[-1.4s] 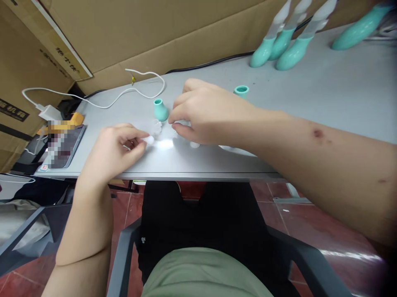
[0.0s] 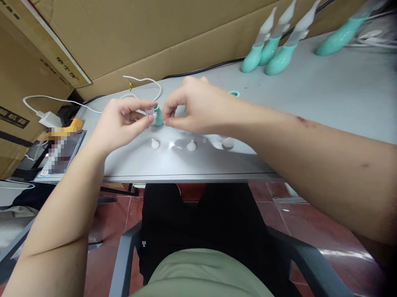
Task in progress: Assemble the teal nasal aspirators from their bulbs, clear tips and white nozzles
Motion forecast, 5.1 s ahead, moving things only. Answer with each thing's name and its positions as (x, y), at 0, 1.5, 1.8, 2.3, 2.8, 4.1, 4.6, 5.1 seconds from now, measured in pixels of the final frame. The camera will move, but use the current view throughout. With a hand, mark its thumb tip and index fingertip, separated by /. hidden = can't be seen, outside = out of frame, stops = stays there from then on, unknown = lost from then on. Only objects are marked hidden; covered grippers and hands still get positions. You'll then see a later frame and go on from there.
clear plastic aspirator tip: (151, 113) (163, 100) (163, 102) (165, 104) (163, 101) (162, 101) (163, 103) (161, 105)
left hand: (159, 123)/(159, 110) (173, 99)/(169, 90) (174, 99)/(169, 91) (174, 100)/(170, 94) (170, 96)/(167, 92) (163, 106)/(169, 89) (165, 109)/(168, 91) (167, 111)/(172, 99)
right hand: (168, 121)/(168, 127) (155, 108)/(172, 101) (156, 111)/(172, 103) (159, 113)/(170, 104) (157, 107)/(170, 101) (153, 104)/(169, 99) (158, 112)/(171, 103) (152, 115)/(175, 106)

